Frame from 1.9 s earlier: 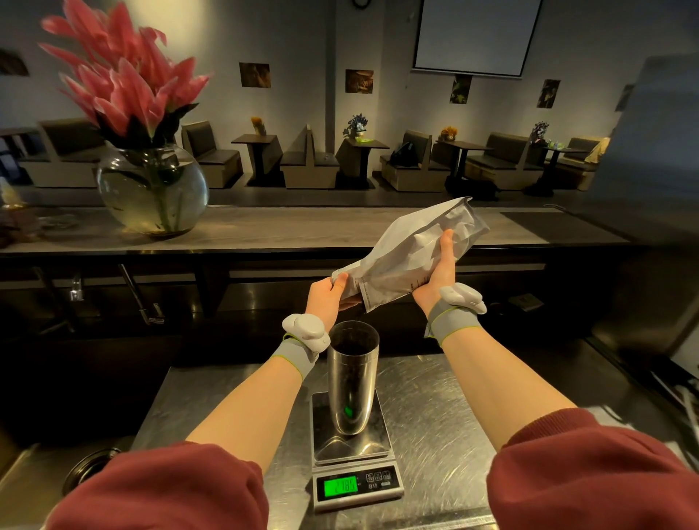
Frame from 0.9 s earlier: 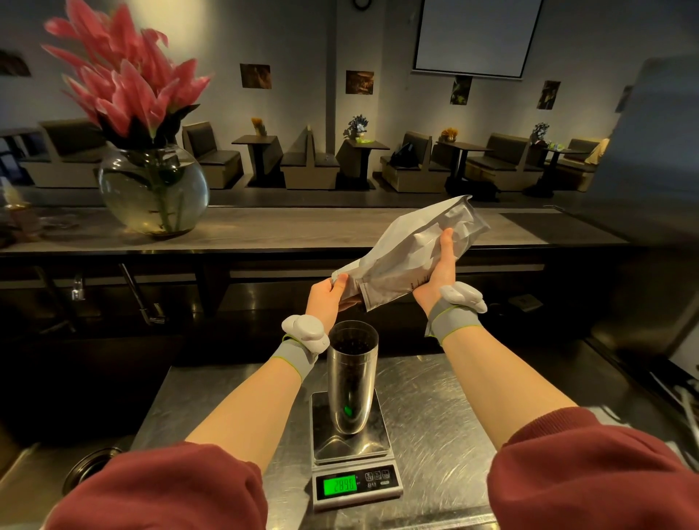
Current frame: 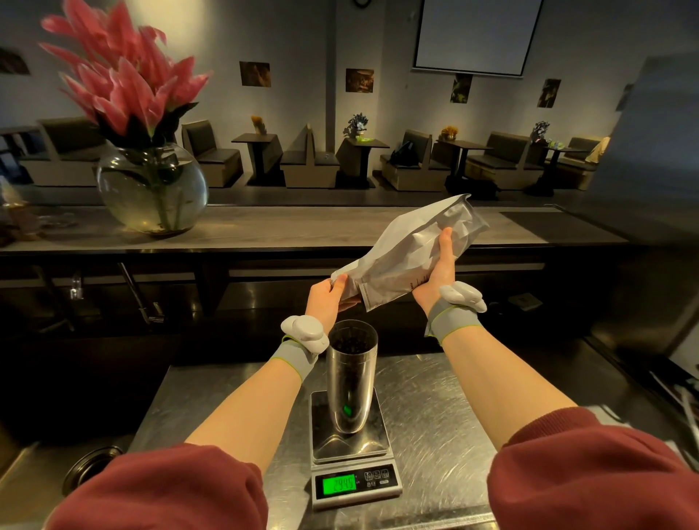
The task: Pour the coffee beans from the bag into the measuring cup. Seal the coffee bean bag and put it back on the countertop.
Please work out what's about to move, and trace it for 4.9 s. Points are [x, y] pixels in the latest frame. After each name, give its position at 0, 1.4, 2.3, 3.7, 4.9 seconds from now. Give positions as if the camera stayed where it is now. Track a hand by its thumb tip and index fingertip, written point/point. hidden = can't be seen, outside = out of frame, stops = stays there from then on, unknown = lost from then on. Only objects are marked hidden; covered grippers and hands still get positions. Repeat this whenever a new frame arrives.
white coffee bean bag: [408, 250] [409, 249] [406, 251] [431, 322] [450, 361]
left hand: [343, 277]/[348, 277] [343, 275]/[347, 278] [342, 277]/[347, 277] [423, 281]/[416, 297] [436, 314]/[432, 323]
right hand: [439, 226]/[430, 245] [441, 225]/[433, 244] [438, 227]/[429, 248] [437, 311]/[433, 321] [470, 346]/[457, 320]

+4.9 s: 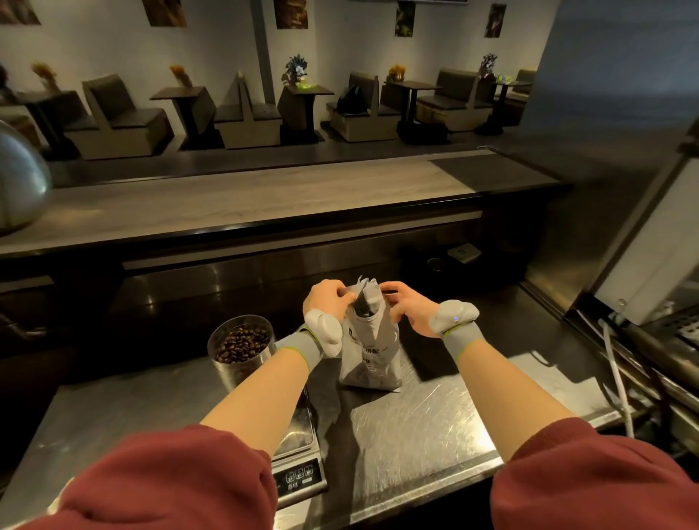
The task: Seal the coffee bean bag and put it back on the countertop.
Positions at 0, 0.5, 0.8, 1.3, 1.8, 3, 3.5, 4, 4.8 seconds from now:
white coffee bean bag: [370, 340] [376, 335] [382, 338] [383, 340] [384, 340] [386, 338] [387, 325] [282, 287] [70, 389]
left hand: [351, 290]/[348, 301] [347, 297]/[346, 272] [370, 315]/[375, 289] [365, 307]/[369, 314] [360, 306]/[356, 308] [354, 310]/[353, 305] [352, 288]/[354, 289] [262, 249]/[261, 253] [91, 341]/[81, 350]
right hand: [390, 322]/[379, 291] [377, 305]/[377, 307] [393, 308]/[389, 299] [384, 314]/[385, 306] [391, 307]/[388, 298] [389, 310]/[389, 312] [382, 284]/[381, 289] [290, 248]/[298, 253] [138, 327]/[140, 317]

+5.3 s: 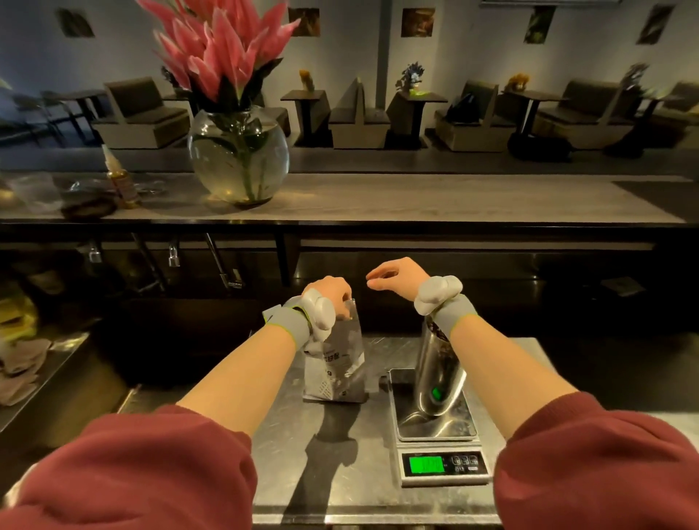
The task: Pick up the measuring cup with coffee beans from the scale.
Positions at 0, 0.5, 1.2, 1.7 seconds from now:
white coffee bean bag: [336, 357] [357, 365] stops
steel measuring cup: [438, 369] [448, 362] [513, 351] [559, 356]
left hand: [347, 314]/[347, 304] [437, 360]/[436, 311] [523, 345]/[502, 296] [565, 354]/[539, 310]
right hand: [369, 283]/[367, 278] [457, 303]/[457, 312] [534, 312]/[530, 320] [579, 318]/[568, 326]

